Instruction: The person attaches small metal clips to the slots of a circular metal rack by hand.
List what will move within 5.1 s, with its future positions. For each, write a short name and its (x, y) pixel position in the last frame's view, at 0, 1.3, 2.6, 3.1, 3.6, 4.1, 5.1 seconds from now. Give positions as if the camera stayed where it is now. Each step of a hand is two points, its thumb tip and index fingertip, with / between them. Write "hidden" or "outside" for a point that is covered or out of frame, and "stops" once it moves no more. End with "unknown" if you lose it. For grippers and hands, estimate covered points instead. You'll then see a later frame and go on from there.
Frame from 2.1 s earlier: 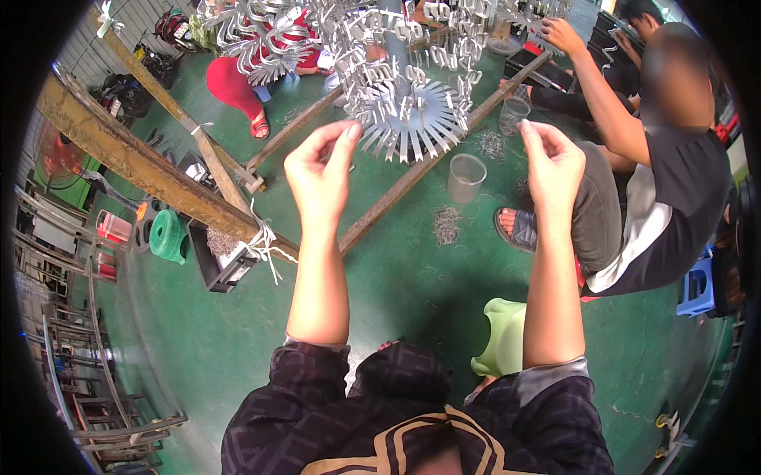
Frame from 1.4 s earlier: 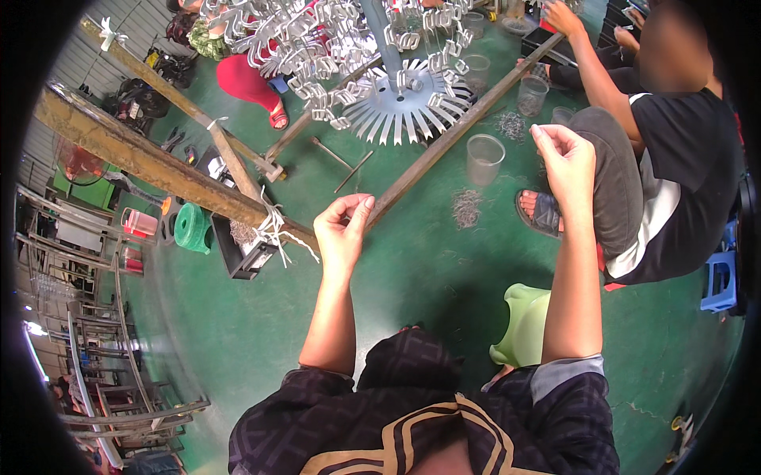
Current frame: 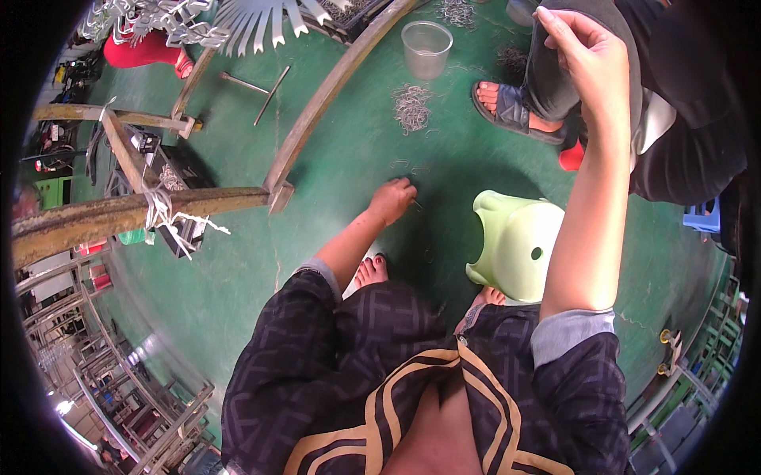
small bunch of thin wire clips: (537, 11) (550, 23) (442, 91) (458, 90) (513, 101) (519, 117) (469, 111)
thin wire clips: (415, 202) hidden (415, 93) (443, 88) hidden hidden (466, 102)
left hand: (411, 199)/(409, 195) (422, 110)/(420, 110) (405, 74)/(399, 75) (436, 84)/(443, 81) (445, 98)/(446, 94) (458, 85)/(454, 84) (464, 102)/(461, 97)
right hand: (544, 15)/(542, 22) (557, 24)/(551, 30) (459, 87)/(458, 87) (468, 89)/(466, 93) (528, 101)/(526, 102) (519, 109)/(519, 117) (486, 75)/(447, 96)

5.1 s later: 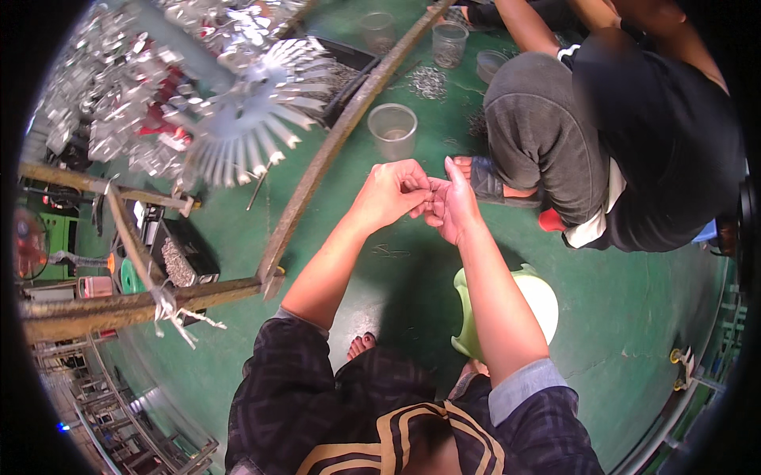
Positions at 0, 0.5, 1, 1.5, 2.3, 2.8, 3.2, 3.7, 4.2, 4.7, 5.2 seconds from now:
small bunch of thin wire clips: (435, 199) (339, 237) (291, 257) (246, 252) (182, 168) (200, 146) (196, 145) (193, 163) (168, 183) (166, 172) (166, 160)
thin wire clips: (429, 194) (378, 206) (301, 226) (203, 256) hidden hidden hidden hidden hidden hidden hidden
left hand: (428, 194)/(424, 190) (320, 258)/(319, 248) (271, 275)/(265, 268) (205, 262)/(203, 253) (160, 147)/(160, 138) (177, 137)/(174, 129) (171, 138)/(169, 133) (166, 167)/(161, 164) (151, 203)/(145, 190) (158, 196)/(145, 186) (161, 188)/(150, 183)
right hand: (449, 160)/(414, 186) (327, 189)/(307, 230) (270, 212)/(262, 249) (229, 203)/(230, 241) (192, 179)/(194, 158) (214, 158)/(221, 133) (213, 158)/(220, 138) (211, 169)/(223, 156) (187, 180)/(195, 172) (180, 169)/(191, 166) (179, 151)/(188, 156)

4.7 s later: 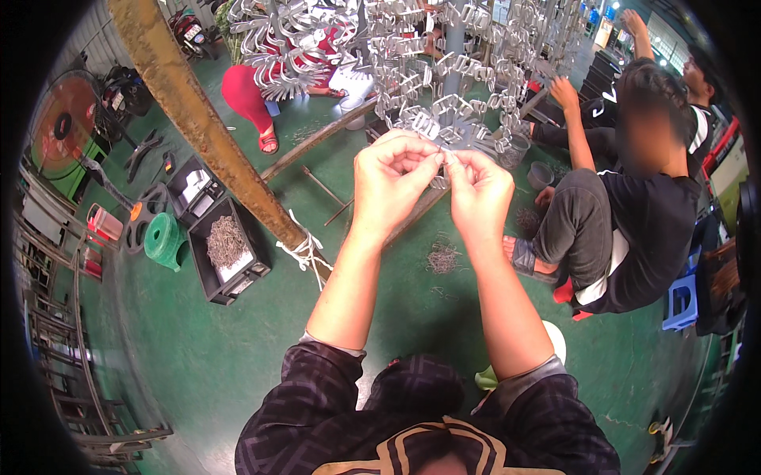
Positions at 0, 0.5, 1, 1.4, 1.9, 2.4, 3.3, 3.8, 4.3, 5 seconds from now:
small bunch of thin wire clips: (445, 153) (452, 148) (442, 147) (442, 146) (440, 154) (436, 155) (438, 126) (440, 129) (447, 127) hidden
left hand: (437, 161)/(436, 151) (446, 159)/(444, 151) (434, 155)/(430, 147) (434, 155)/(431, 147) (430, 153)/(426, 149) (432, 154)/(427, 150) (424, 144)/(419, 139) (421, 143)/(416, 139) (412, 207)/(411, 203) (462, 136)/(461, 123)
right hand: (450, 157)/(449, 160) (457, 149)/(454, 154) (449, 153)/(449, 157) (449, 153)/(453, 155) (448, 159)/(451, 162) (447, 164)/(449, 163) (446, 131)/(451, 130) (449, 134)/(452, 132) (450, 134)/(454, 132) (451, 141)/(451, 135)

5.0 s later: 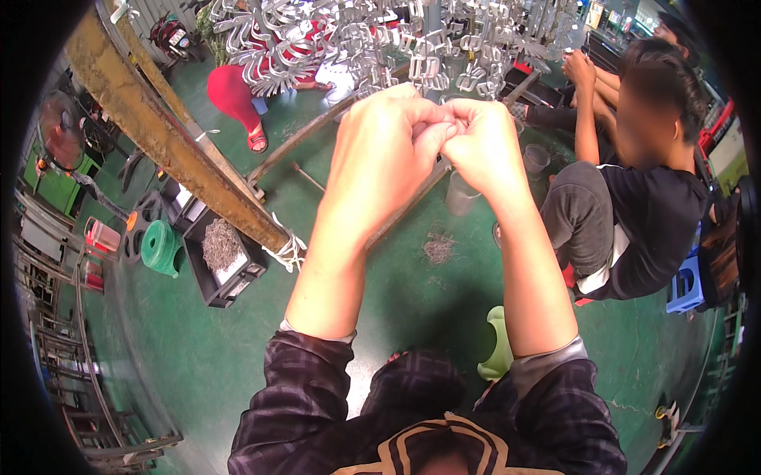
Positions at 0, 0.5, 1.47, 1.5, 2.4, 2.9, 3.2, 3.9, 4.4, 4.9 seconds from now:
small bunch of thin wire clips: hidden hidden (418, 118) (418, 118) (415, 113) (403, 67) (421, 67) (429, 68) (423, 66) (437, 59)
left hand: (443, 127)/(441, 112) (454, 123)/(453, 112) (416, 104)/(409, 96) (416, 103)/(409, 96) (404, 103)/(396, 99) (405, 105)/(401, 99) (414, 97)/(409, 92) (413, 93)/(403, 86) (375, 123)/(365, 120) (419, 273)/(417, 270)
right hand: (434, 131)/(435, 125) (429, 125)/(433, 120) (422, 135)/(430, 129) (422, 135)/(430, 129) (421, 124)/(431, 118) (418, 80)/(426, 78) (438, 73)/(442, 73) (446, 76)/(447, 74) (434, 73)/(441, 73) (440, 63)/(453, 67)

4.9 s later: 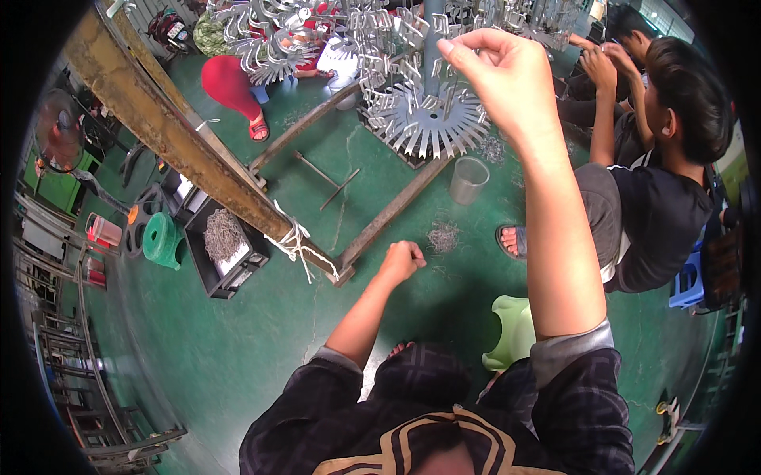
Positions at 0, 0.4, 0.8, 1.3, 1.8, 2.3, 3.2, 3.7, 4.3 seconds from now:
small bunch of thin wire clips: (441, 42) (448, 101) (452, 156) (453, 210) (460, 185) (488, 192) (525, 201) (484, 182) (388, 143)
small wire clip: hidden (426, 266) (440, 239) (448, 225) (398, 208) hidden hidden (432, 237) (367, 94)
left hand: (422, 262)/(420, 259) (421, 268)/(423, 265) (437, 244)/(436, 242) (445, 229)/(443, 220) (398, 216)/(398, 212) (389, 264)/(388, 263) (389, 220)/(385, 218) (426, 240)/(425, 237) (367, 99)/(360, 94)
right hand: (445, 46)/(458, 51) (520, 129)/(481, 130) (520, 192)/(489, 191) (487, 181)/(452, 173) (482, 159)/(457, 160) (536, 198)/(526, 198) (530, 201)/(526, 205) (486, 186)/(485, 185) (395, 156)/(390, 137)

